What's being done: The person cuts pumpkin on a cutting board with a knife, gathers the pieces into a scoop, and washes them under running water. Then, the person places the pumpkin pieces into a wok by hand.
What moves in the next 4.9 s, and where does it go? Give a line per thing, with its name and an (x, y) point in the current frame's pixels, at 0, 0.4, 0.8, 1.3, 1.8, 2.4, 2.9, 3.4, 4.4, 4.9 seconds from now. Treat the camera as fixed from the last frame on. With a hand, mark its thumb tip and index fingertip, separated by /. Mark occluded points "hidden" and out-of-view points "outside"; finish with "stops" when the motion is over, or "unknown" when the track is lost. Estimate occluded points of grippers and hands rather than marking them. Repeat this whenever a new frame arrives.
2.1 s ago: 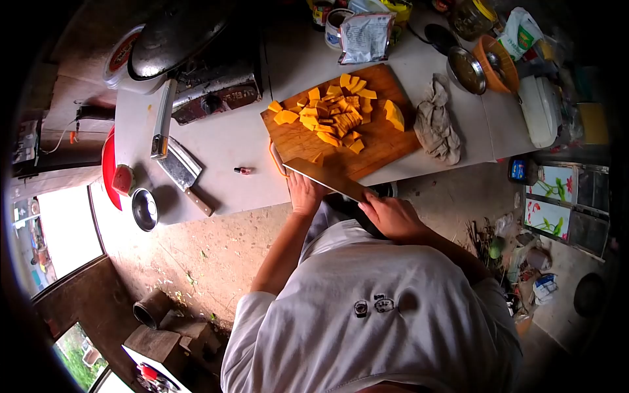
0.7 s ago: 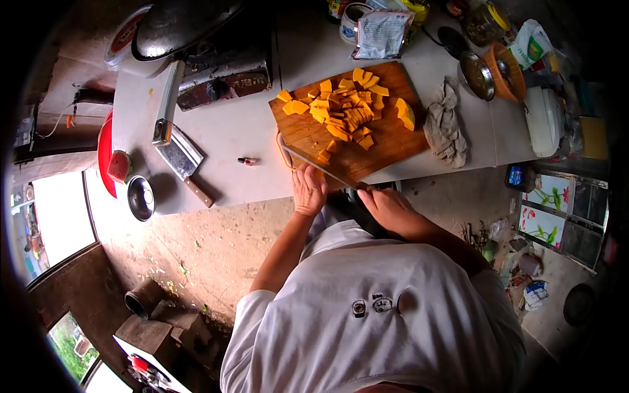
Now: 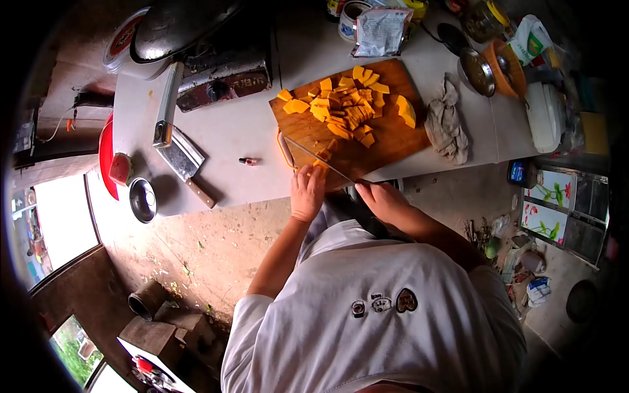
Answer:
long kitchen knife: (322, 162) (327, 178) (318, 158) (318, 173) (323, 180) (324, 162) (321, 171) (317, 164) (377, 147) (396, 163)
flat pumpkin slice: (295, 106) (295, 106) (295, 106) (295, 106) (295, 106) (295, 106) (295, 106) (295, 106) (293, 103) (353, 99)
left hand: (322, 182)/(317, 168) (319, 178)/(317, 168) (319, 181)/(317, 172) (318, 181)/(315, 172) (318, 182)/(313, 174) (320, 183)/(316, 175) (316, 174)/(315, 168) (314, 172)/(315, 166) (302, 99)/(290, 87) (367, 103)/(355, 82)
right hand: (359, 187)/(359, 186) (362, 203)/(366, 203) (351, 184)/(353, 183) (352, 197)/(356, 199) (359, 202)/(360, 203) (357, 187)/(356, 189) (358, 199)/(364, 205) (351, 191)/(362, 206) (414, 188)/(410, 184) (428, 205)/(424, 201)

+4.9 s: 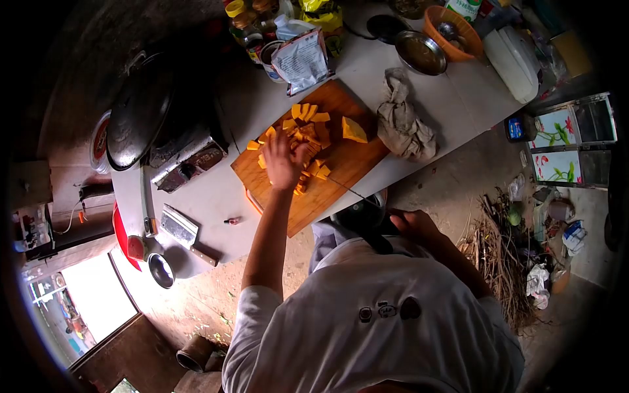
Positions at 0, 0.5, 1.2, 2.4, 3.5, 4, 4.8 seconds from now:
long kitchen knife: (349, 189) (346, 200) (293, 186) (268, 196) (276, 219) (278, 212) (277, 208)
large pumpkin wedge: (354, 130) (337, 122) (283, 197) (280, 201) hidden hidden hidden
left hand: (300, 145)/(284, 129) (328, 133)/(327, 123) (277, 201)/(279, 200) (282, 202)/(277, 207) (284, 223)/(271, 211) (287, 214)/(280, 205) (286, 216)/(274, 207)
right hand: (391, 219)/(390, 214) (402, 228)/(402, 225) (322, 196)/(334, 201) (292, 210)/(308, 209) (313, 231)/(320, 226) (311, 227)/(317, 219) (306, 222)/(314, 215)

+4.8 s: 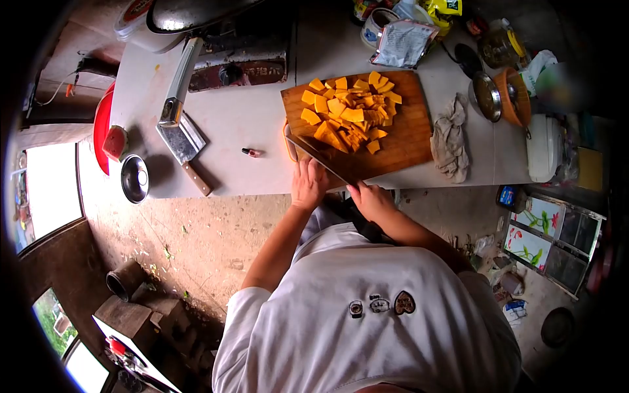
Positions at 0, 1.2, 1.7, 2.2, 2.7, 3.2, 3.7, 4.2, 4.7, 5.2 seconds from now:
long kitchen knife: (321, 160) (324, 174) (318, 158) (322, 169) (318, 165) (308, 160) (322, 172) (310, 159) (319, 169) (317, 166)
right hand: (350, 188)/(356, 184) (359, 203)/(361, 202) (345, 183)/(351, 187) (355, 197)/(361, 200) (352, 193)/(352, 192) (335, 187)/(344, 190) (359, 199)/(361, 201) (337, 186)/(346, 192) (357, 197)/(358, 199) (347, 192)/(356, 203)

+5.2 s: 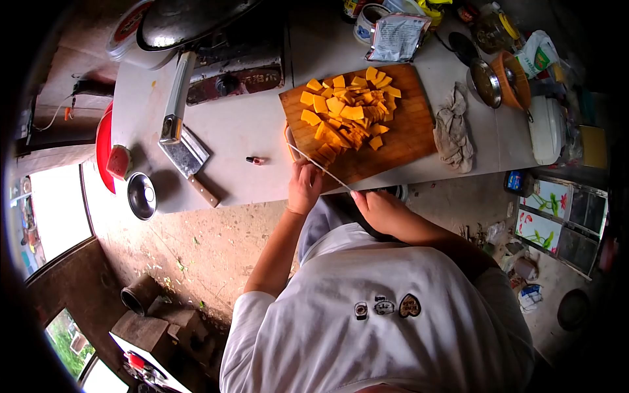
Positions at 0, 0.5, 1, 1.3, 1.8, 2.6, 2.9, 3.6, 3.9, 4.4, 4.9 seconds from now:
long kitchen knife: (322, 169) (315, 147) (379, 145) (362, 175) (337, 180) (343, 173) (326, 161) (324, 160) (334, 167) (320, 157) (330, 175)
triangular pumpkin chunk: (333, 136) (333, 136) (329, 133) (331, 127) (299, 97) (317, 157) (318, 160) (322, 166) hidden hidden hidden
left hand: (317, 174)/(314, 170) (318, 172)/(317, 169) (325, 138)/(325, 122) (330, 140)/(336, 125) (301, 112)/(291, 102) (330, 169)/(322, 153) (326, 171)/(317, 162) (326, 177)/(315, 169) (329, 169)/(316, 159) (329, 171)/(313, 157) (325, 175)/(316, 161)
right hand: (355, 192)/(364, 202) (347, 168)/(355, 183) (407, 190)/(403, 194) (410, 208)/(408, 213) (374, 197)/(373, 192) (380, 202)/(385, 203) (355, 188)/(364, 189) (356, 186)/(362, 187) (375, 194)/(375, 193) (351, 185)/(359, 187) (370, 202)/(371, 201)

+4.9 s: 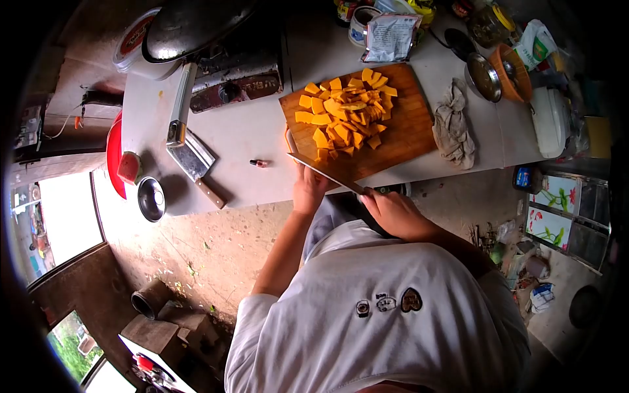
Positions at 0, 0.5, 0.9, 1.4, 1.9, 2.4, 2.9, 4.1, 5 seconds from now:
long kitchen knife: (326, 173) (322, 155) (329, 172) (321, 159) (317, 160) (326, 171) (317, 164) (324, 172) (318, 168)
left hand: (324, 175)/(315, 161) (322, 173)/(314, 164) (325, 172)/(317, 163) (323, 173)/(314, 164) (322, 173)/(314, 163) (319, 174)/(312, 165) (320, 172)/(312, 164) (316, 164)/(311, 167) (313, 160)/(310, 157)
right hand: (365, 197)/(368, 198) (353, 180)/(357, 183) (366, 198)/(371, 201) (353, 181)/(355, 181) (346, 185)/(355, 188) (364, 195)/(367, 196) (345, 185)/(355, 191) (356, 197)/(366, 205) (343, 191)/(357, 195)

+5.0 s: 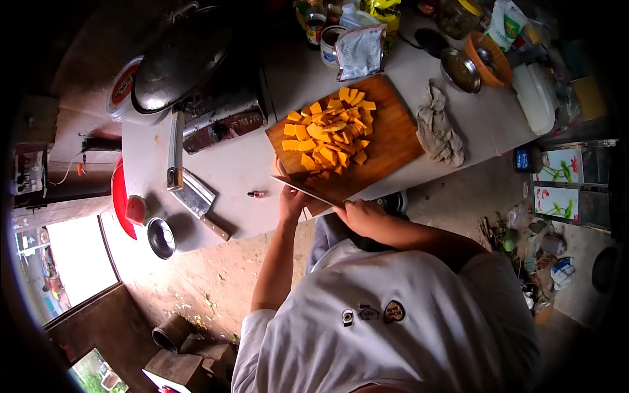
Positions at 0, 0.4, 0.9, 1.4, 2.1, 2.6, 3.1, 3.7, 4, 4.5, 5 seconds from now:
long kitchen knife: (309, 192) (316, 168) (398, 136) (401, 142) hidden hidden hidden hidden hidden hidden hidden
left hand: (305, 184)/(302, 182) (307, 176)/(302, 175) (286, 192)/(293, 205) (306, 321)/(304, 322) (244, 348)/(248, 347) (242, 359)/(245, 357) (213, 363)/(216, 360) (197, 381)/(200, 380) (195, 382)/(195, 380) (185, 375)/(185, 371) (191, 362)/(191, 356)
right hand: (335, 210)/(350, 211) (344, 185)/(352, 198) (410, 173)/(415, 163) (393, 168)/(397, 162) (251, 285)/(254, 280) (177, 288)/(179, 283) (147, 333)/(148, 330) (154, 374)/(153, 374) (160, 390)/outside outside/(165, 390) outside

